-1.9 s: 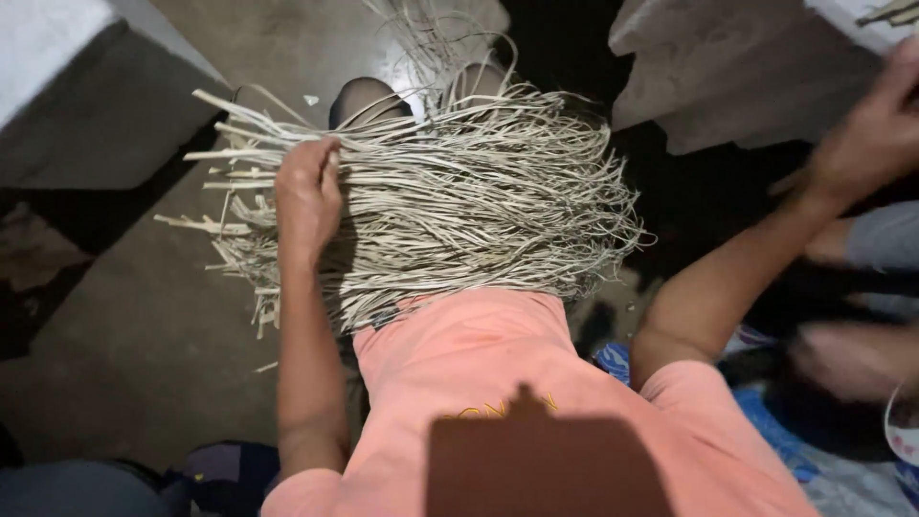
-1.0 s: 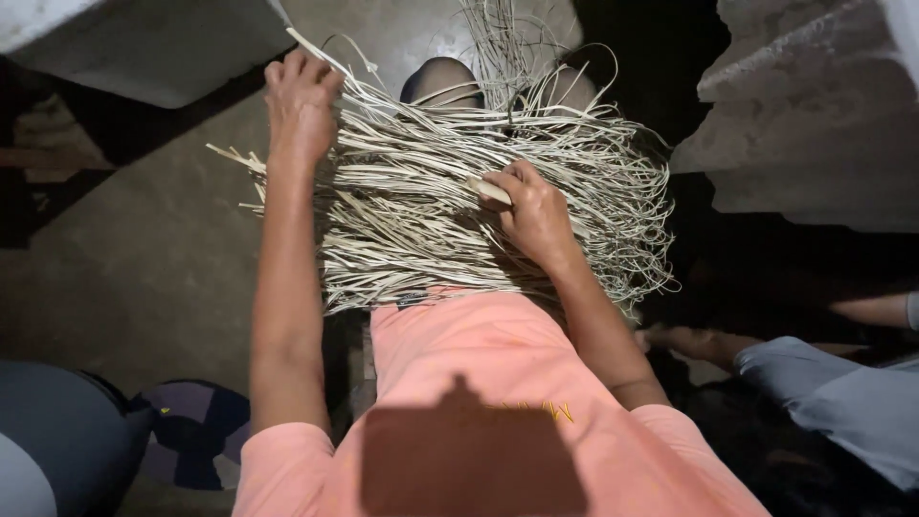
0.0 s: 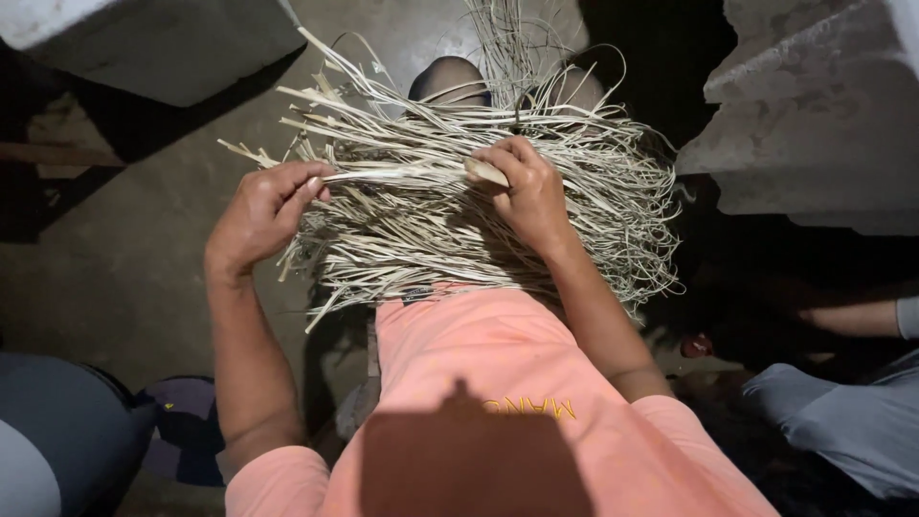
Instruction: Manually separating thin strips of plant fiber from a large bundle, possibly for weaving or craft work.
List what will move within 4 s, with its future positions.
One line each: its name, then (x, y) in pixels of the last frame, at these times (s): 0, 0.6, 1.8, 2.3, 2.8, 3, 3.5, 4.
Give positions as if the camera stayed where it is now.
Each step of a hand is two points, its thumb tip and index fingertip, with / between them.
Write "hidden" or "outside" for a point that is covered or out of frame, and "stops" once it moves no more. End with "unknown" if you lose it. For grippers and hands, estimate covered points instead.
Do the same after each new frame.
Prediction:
flat wooden scraping stick: (488, 172) (506, 189) (543, 201) (599, 200) (848, 302) (816, 284) (585, 261) (605, 248)
small bunch of fiber strips: (416, 174) (501, 144) (608, 125) (538, 171) (601, 200) (576, 110) outside outside
left hand: (318, 187)/(333, 177) (399, 186)/(414, 181) (502, 199)/(509, 202) (379, 194)/(368, 217) (216, 141)/(217, 128) (338, 152)/(344, 154) (397, 27)/(399, 28) outside
right hand: (474, 174)/(475, 158) (469, 183)/(476, 191) (506, 165)/(509, 191) (620, 150)/(600, 152) outside (866, 253)/(849, 237) (595, 222)/(574, 225) (648, 214)/(613, 205)

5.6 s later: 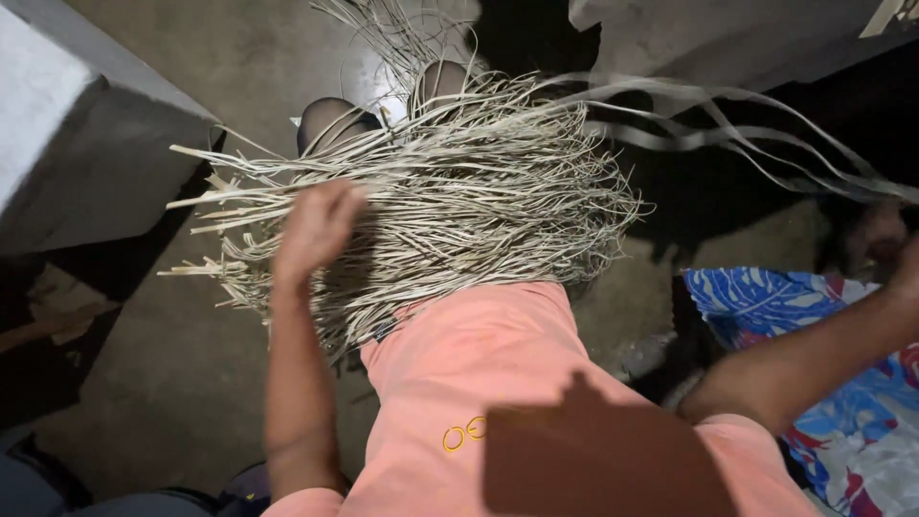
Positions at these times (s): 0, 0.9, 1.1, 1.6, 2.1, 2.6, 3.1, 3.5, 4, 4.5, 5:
flat wooden scraping stick: hidden (473, 204) (488, 183) (598, 134) (471, 217) (589, 120) (442, 216) (549, 123) (537, 134) (521, 214) (549, 214)
small bunch of fiber strips: (574, 103) (515, 158) (516, 160) (531, 201) (528, 159) (526, 199) (482, 164) (486, 180) (468, 193) (474, 169) (473, 123)
left hand: (357, 194)/(359, 207) (472, 233)/(457, 248) (485, 231)/(469, 254) (443, 306)/(431, 331) (455, 245)/(444, 258) (434, 323)/(428, 340) (439, 263)/(431, 275) (407, 280)/(400, 302) (394, 296)/(377, 329) (411, 260)/(404, 286) (443, 215)/(447, 234)
right hand: (912, 215)/(884, 238) (444, 179)/(471, 198) (462, 165)/(485, 195) (595, 86)/(599, 127) (447, 207)/(458, 212) (583, 67)/(596, 101) (413, 188)/(436, 224) (530, 80)/(532, 105) (511, 91)/(545, 98) (471, 197)/(468, 198) (529, 162)/(513, 177)

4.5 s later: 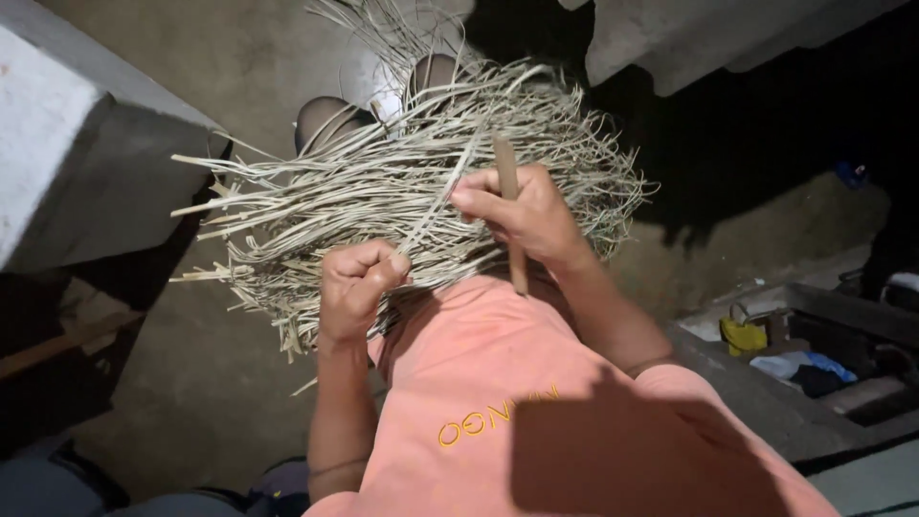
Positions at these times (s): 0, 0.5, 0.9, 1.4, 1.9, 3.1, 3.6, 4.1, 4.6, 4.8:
flat wooden scraping stick: (511, 213) (537, 211) (479, 216) (526, 198) (554, 149) (475, 239) (562, 157) (498, 187) (483, 223) (455, 228)
small bunch of fiber strips: (462, 169) (458, 124) (457, 130) (450, 152) (448, 170) (497, 140) (479, 200) (488, 161) (482, 161) (500, 154)
left hand: (405, 264)/(400, 290) (433, 217)/(439, 236) (456, 229)/(456, 256) (417, 254)/(420, 279) (414, 293)/(412, 323) (433, 249)/(438, 261) (399, 270)/(401, 292) (431, 264)/(429, 287) (405, 258)/(404, 279) (419, 261)/(416, 280)
right hand: (459, 198)/(457, 199) (513, 160)/(499, 175) (443, 177)/(467, 197) (511, 136)/(497, 158) (533, 88)/(543, 124) (440, 213)/(448, 226) (552, 118)/(545, 124) (475, 155)/(488, 191) (453, 200)/(438, 200) (426, 187)/(443, 220)

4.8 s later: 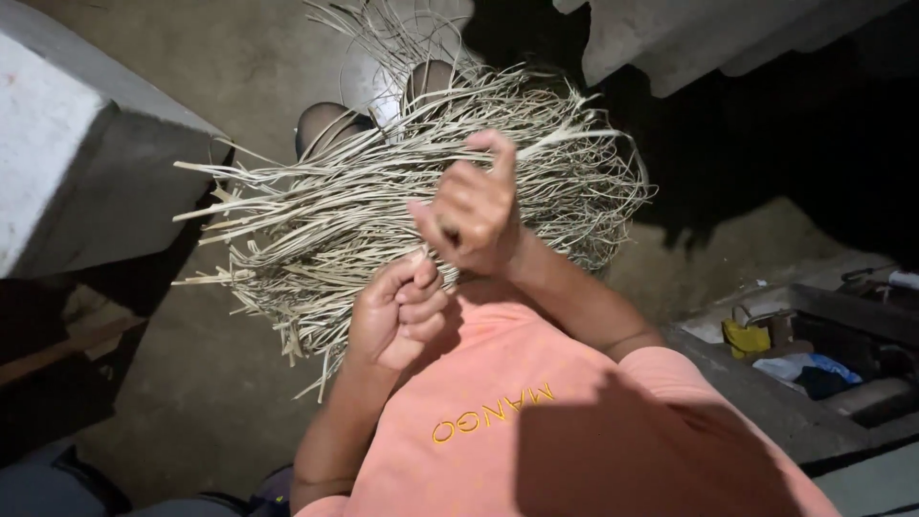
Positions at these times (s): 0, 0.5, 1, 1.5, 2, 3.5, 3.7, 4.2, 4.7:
flat wooden scraping stick: (451, 233) (492, 216) (546, 128) (450, 240) (511, 185) (572, 135) (534, 186) (422, 221) (530, 154)
small bunch of fiber strips: (495, 158) (444, 195) (480, 186) (481, 156) (450, 190) (474, 162) (450, 158) (454, 161) (421, 200)
left hand: (415, 265)/(411, 284) (415, 276)/(414, 299) (390, 312)/(385, 341) (417, 256)/(417, 274) (410, 281)/(406, 301) (397, 267)/(405, 272) (397, 245)/(405, 258) (414, 254)/(416, 282) (356, 319)/(367, 331)
right hand: (421, 191)/(438, 224) (457, 189)/(453, 190) (530, 67)/(563, 84) (410, 208)/(432, 221) (490, 148)/(477, 135) (575, 74)/(565, 105) (519, 151)/(510, 161) (392, 209)/(425, 228) (512, 94)/(520, 129)

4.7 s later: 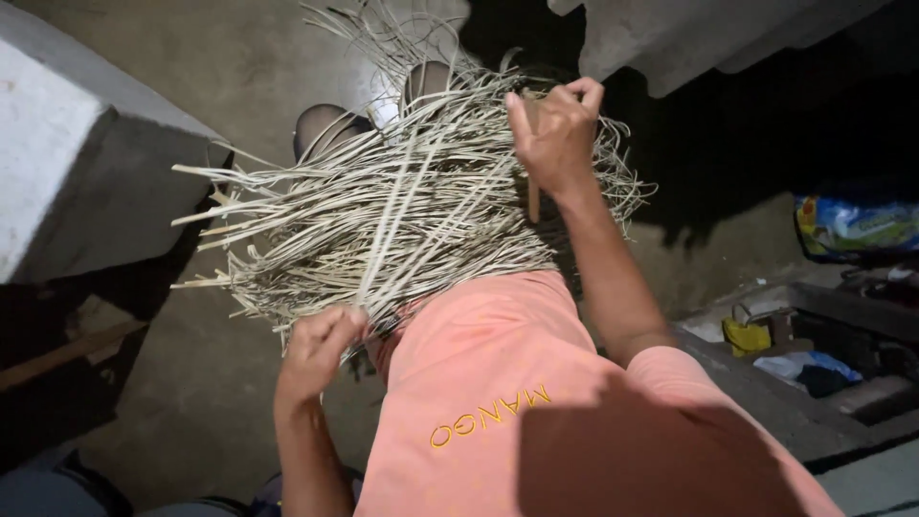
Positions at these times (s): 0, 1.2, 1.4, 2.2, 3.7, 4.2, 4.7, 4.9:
flat wooden scraping stick: (533, 155) (428, 196) (424, 195) (484, 177) (501, 218) (479, 204) (591, 131) (523, 174)
small bunch of fiber strips: (424, 201) (446, 142) (456, 137) (431, 185) (475, 137) (468, 175) (504, 194) (469, 204)
left hand: (357, 320)/(368, 333) (418, 231)/(412, 248) (420, 226)/(413, 257) (316, 310)/(312, 312) (448, 211)/(454, 233) (455, 229)/(455, 254) (409, 280)/(419, 297) (421, 254)/(429, 271)
right hand: (516, 95)/(523, 130) (386, 191)/(428, 213) (390, 180)/(434, 207) (432, 124)/(475, 155) (450, 167)/(480, 187) (436, 155)/(466, 183) (576, 56)/(598, 94) (500, 139)/(496, 139)

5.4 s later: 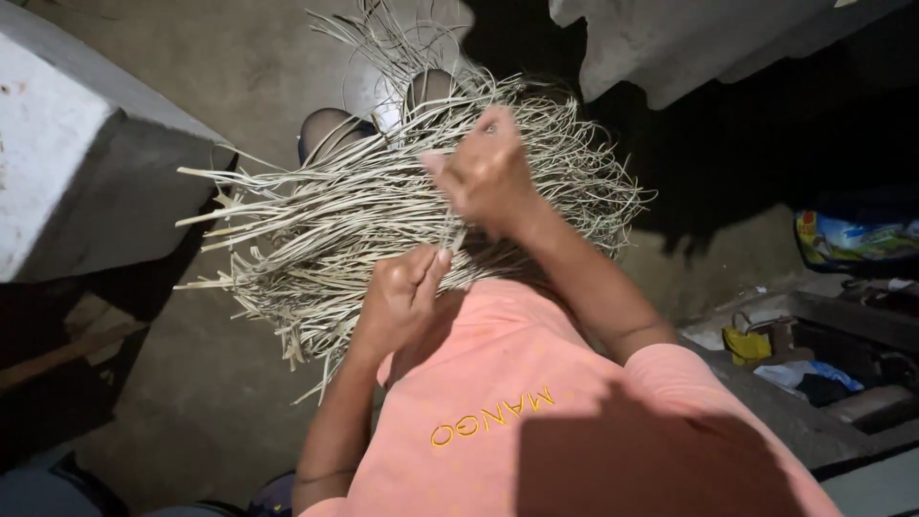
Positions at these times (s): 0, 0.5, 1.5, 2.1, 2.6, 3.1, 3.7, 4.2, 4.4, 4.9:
flat wooden scraping stick: (462, 190) (504, 192) (506, 205) (514, 126) (479, 247) (559, 106) (408, 221) (614, 131) (527, 201) (487, 215)
small bunch of fiber strips: (467, 201) (482, 192) (416, 208) (464, 206) (438, 230) (465, 186) (430, 223) (484, 200) (434, 229) (433, 217)
left hand: (443, 257)/(435, 279) (426, 247)/(431, 277) (403, 233)/(414, 245) (421, 274)/(432, 295) (410, 252)/(416, 266) (380, 290)/(389, 307) (411, 261)/(409, 286) (377, 272)/(380, 289) (394, 263)/(394, 240) (393, 252)/(390, 227)
right hand: (430, 150)/(460, 188) (476, 152)/(476, 156) (490, 185)/(484, 184) (507, 80)/(511, 122) (429, 222)/(412, 229) (555, 45)/(563, 96) (382, 194)/(385, 186) (587, 50)/(607, 79) (499, 121)/(476, 138) (435, 136)/(437, 146)

